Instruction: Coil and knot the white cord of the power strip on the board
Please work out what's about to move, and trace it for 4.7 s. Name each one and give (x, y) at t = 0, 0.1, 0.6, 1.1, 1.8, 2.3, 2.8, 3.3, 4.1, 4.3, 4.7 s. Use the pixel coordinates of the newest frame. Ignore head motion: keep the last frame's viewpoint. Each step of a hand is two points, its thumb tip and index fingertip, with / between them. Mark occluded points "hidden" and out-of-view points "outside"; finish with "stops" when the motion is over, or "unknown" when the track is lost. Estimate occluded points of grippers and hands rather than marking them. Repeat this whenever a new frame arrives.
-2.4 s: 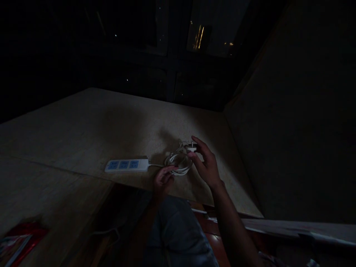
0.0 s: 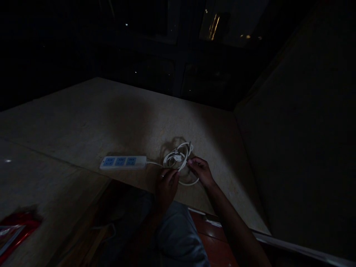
left hand: (178, 174)/(179, 171) (175, 172)/(177, 170) (169, 167)/(169, 168) (182, 175)/(181, 172) (180, 173)/(179, 173) (176, 171)/(177, 172) (169, 165)/(172, 169) (173, 169)/(175, 170) (170, 171)/(173, 169) (172, 171)/(175, 168) (175, 172)/(176, 169)
right hand: (188, 161)/(189, 166) (188, 161)/(188, 166) (186, 172)/(189, 175) (190, 173)/(185, 173) (189, 173)/(185, 174) (187, 174)/(181, 174) (185, 179)/(180, 181) (214, 168)/(212, 163) (228, 156)/(230, 155) (226, 156)/(227, 154) (216, 155)/(221, 153)

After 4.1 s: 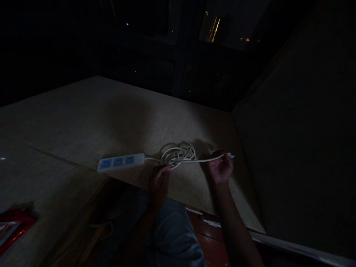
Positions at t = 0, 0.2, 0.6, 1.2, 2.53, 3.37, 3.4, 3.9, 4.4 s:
white power strip with cord: (178, 156) (178, 156) (178, 156) (181, 157) (179, 156) (186, 161) (185, 161) (187, 162) (189, 160)
left hand: (168, 169)/(171, 167) (170, 169)/(173, 167) (173, 171)/(174, 168) (178, 179)/(184, 170) (162, 155)/(162, 153) (119, 156)/(123, 154) (117, 156)/(121, 154) (124, 158)/(126, 155) (130, 156)/(131, 154)
right hand: (225, 155)/(227, 154) (224, 155)/(225, 154) (213, 155)/(218, 153) (209, 169)/(204, 164) (203, 155)/(203, 152) (228, 153)/(230, 156) (228, 153)/(230, 156) (228, 155)/(231, 156) (228, 152)/(227, 155)

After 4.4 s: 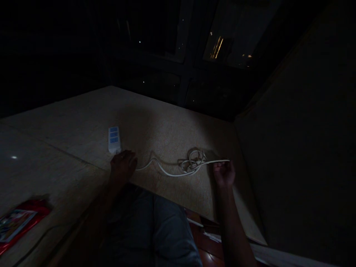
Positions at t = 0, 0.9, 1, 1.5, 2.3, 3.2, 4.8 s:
white power strip with cord: (191, 165) (195, 161) (195, 161) (198, 171) (197, 173) (196, 169) (185, 172)
left hand: (137, 158)/(138, 156) (187, 171)/(188, 169) (188, 166)/(189, 166) (191, 171)/(189, 171) (186, 174)/(184, 165) (189, 170)/(186, 165) (172, 172)/(170, 163)
right hand: (229, 159)/(228, 163) (224, 158)/(216, 163) (224, 161)/(217, 166) (205, 185)/(205, 178) (235, 187)/(231, 187) (200, 180)/(196, 180) (238, 149)/(235, 148)

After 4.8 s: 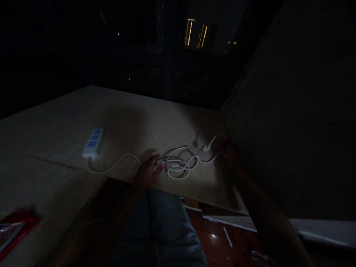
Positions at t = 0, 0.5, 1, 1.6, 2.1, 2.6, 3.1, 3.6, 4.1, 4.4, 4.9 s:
white power strip with cord: (177, 163) (178, 160) (179, 163) (178, 160) (181, 166) (180, 159) (178, 158) (170, 158) (168, 157) (169, 157) (173, 160)
left hand: (163, 165)/(161, 157) (153, 164)/(158, 158) (187, 148)/(193, 144) (161, 139)/(163, 139) (188, 162)/(190, 161) (174, 142)/(174, 147) (157, 132)/(157, 138) (132, 124)/(136, 125) (144, 131)/(141, 130) (151, 138)/(147, 138) (167, 160)/(167, 155)
right hand: (224, 135)/(222, 135) (219, 134)/(219, 136) (193, 155)/(188, 152) (205, 160)/(201, 159) (205, 161)/(201, 160) (206, 162)/(201, 158) (204, 161)/(201, 160) (206, 158)/(205, 157) (208, 156)/(209, 155) (213, 157)/(213, 154) (214, 158)/(214, 154)

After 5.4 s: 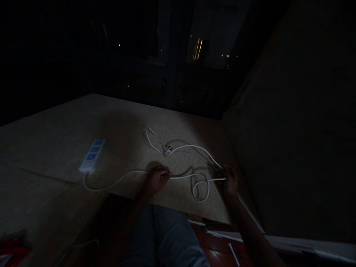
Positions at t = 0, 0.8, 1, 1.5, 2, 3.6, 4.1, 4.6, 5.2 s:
white power strip with cord: (176, 177) (174, 178) (174, 178) (174, 178) (174, 179) (177, 177) (180, 176) (190, 185) (175, 180)
left hand: (171, 173)/(171, 178) (168, 173)/(170, 176) (168, 173)/(170, 175) (168, 173)/(170, 175) (169, 173)/(170, 175) (172, 179)/(172, 180) (173, 177)/(172, 178) (190, 186)/(192, 188) (155, 146)/(157, 140)
right hand: (223, 169)/(223, 166) (217, 169)/(217, 167) (216, 169)/(216, 168) (208, 174)/(205, 172) (205, 176)/(202, 173) (225, 170)/(224, 170) (209, 171)/(204, 171) (222, 170)/(217, 171) (216, 172)/(212, 175)

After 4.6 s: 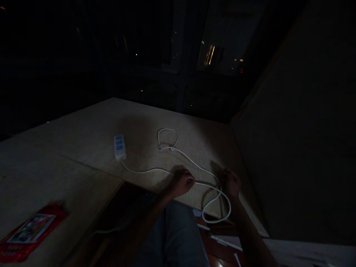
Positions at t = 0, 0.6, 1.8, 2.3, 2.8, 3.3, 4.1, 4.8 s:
white power strip with cord: (195, 181) (180, 175) (177, 168) (174, 164) (172, 163) (174, 157) (204, 174) (195, 165)
left hand: (194, 182)/(196, 184) (164, 144)/(166, 138) (162, 147)/(164, 146) (158, 146)/(157, 136) (148, 144)/(146, 141) (162, 127)/(162, 123) (229, 143)/(232, 135) (195, 167)/(190, 163)
right hand: (226, 170)/(221, 171) (220, 172)/(217, 174) (215, 156)/(213, 156) (208, 146)/(205, 143) (182, 162)/(178, 160) (190, 165)/(189, 158) (198, 171)/(191, 171) (195, 175)/(192, 168)

